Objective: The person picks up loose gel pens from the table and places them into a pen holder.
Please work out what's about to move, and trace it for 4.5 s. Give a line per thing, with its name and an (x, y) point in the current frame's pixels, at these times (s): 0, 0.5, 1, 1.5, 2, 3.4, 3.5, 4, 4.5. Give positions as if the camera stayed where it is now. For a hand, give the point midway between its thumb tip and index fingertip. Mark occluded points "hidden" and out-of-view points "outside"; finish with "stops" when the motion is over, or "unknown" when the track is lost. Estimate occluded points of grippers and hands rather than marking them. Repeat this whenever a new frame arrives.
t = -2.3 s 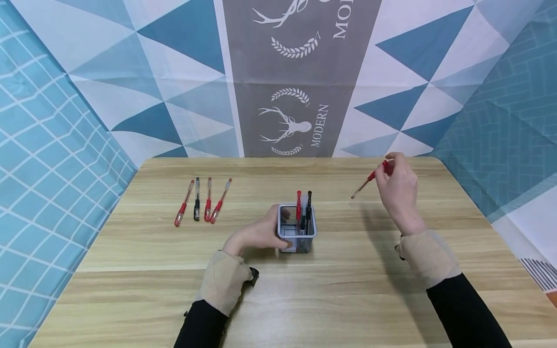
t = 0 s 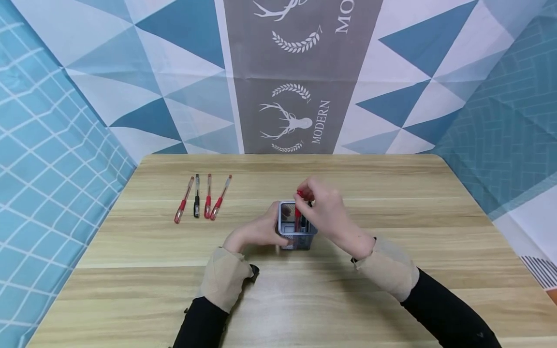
right hand: (293, 195) (290, 199) (289, 199) (289, 199) (289, 199) (303, 220) (302, 220) (300, 224) (300, 225)

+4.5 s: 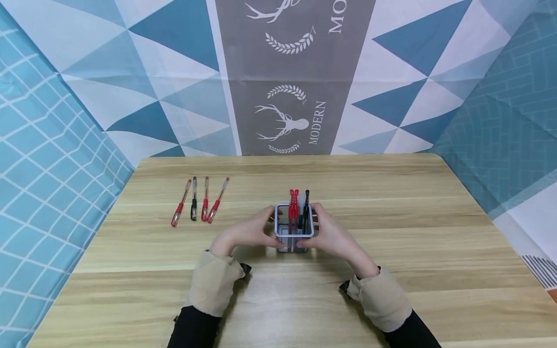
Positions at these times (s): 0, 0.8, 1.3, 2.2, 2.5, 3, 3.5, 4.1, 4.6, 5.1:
red gel pen: (218, 200) (218, 200) (220, 198) (224, 198) (226, 193) (223, 191) (232, 188) (261, 188) (280, 209) (285, 212)
left hand: (279, 230) (209, 208) (203, 215) (205, 210) (209, 197) (211, 186) (220, 174) (240, 174) (269, 187) (279, 196)

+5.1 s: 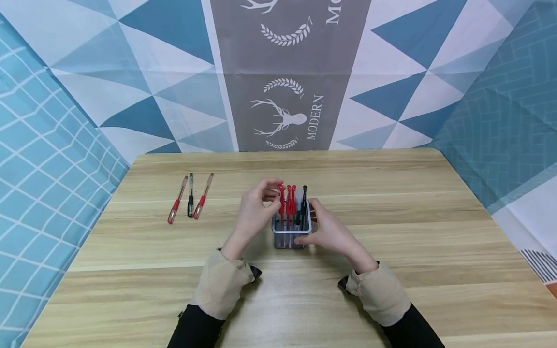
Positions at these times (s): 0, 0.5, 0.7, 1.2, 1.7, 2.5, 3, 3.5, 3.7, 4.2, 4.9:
red gel pen: (204, 196) (204, 196) (204, 196) (204, 196) (204, 196) (204, 196) (205, 191) (204, 196) (204, 197) (207, 192) (216, 183)
left hand: (276, 192) (278, 193) (279, 192) (278, 194) (237, 188) (200, 209) (194, 205) (190, 210) (189, 213) (187, 205) (200, 177)

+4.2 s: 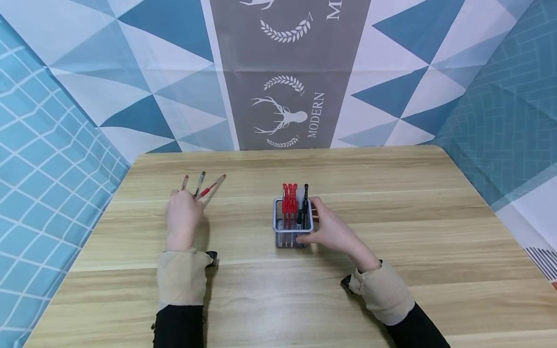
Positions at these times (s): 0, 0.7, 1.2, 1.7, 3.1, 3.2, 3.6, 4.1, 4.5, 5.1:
red gel pen: (207, 190) (215, 180) (238, 182) (267, 190) (280, 207) stops
left hand: (188, 204) (200, 176) (221, 167) (252, 175) (276, 192) (276, 193) (274, 201) (256, 184) (204, 181) (190, 206)

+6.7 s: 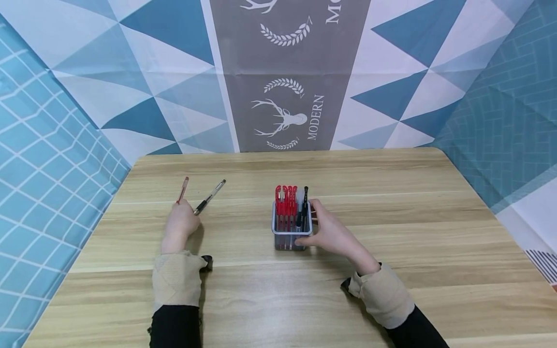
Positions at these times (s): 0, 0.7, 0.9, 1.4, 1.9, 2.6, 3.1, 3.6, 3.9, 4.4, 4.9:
black gel pen: (208, 199) (199, 193) (203, 188) (229, 183) (251, 188) (279, 205) stops
left hand: (182, 214) (179, 186) (181, 179) (204, 163) (225, 164) (272, 185) (278, 194) (277, 191) (260, 183) (211, 177) (181, 188)

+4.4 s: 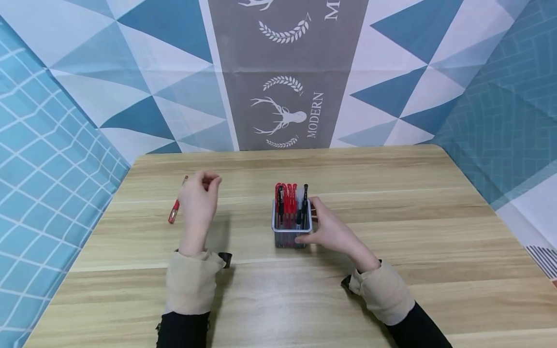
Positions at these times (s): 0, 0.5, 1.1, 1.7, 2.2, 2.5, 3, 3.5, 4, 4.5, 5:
red gel pen: (177, 204) (177, 204) (177, 204) (181, 195) (179, 197) (184, 198) (183, 197) (171, 190) (201, 187) (241, 184) (279, 203)
left hand: (211, 176) (180, 187) (168, 205) (173, 210) (169, 214) (168, 220) (163, 217) (148, 185) (175, 165) (219, 167) (273, 185)

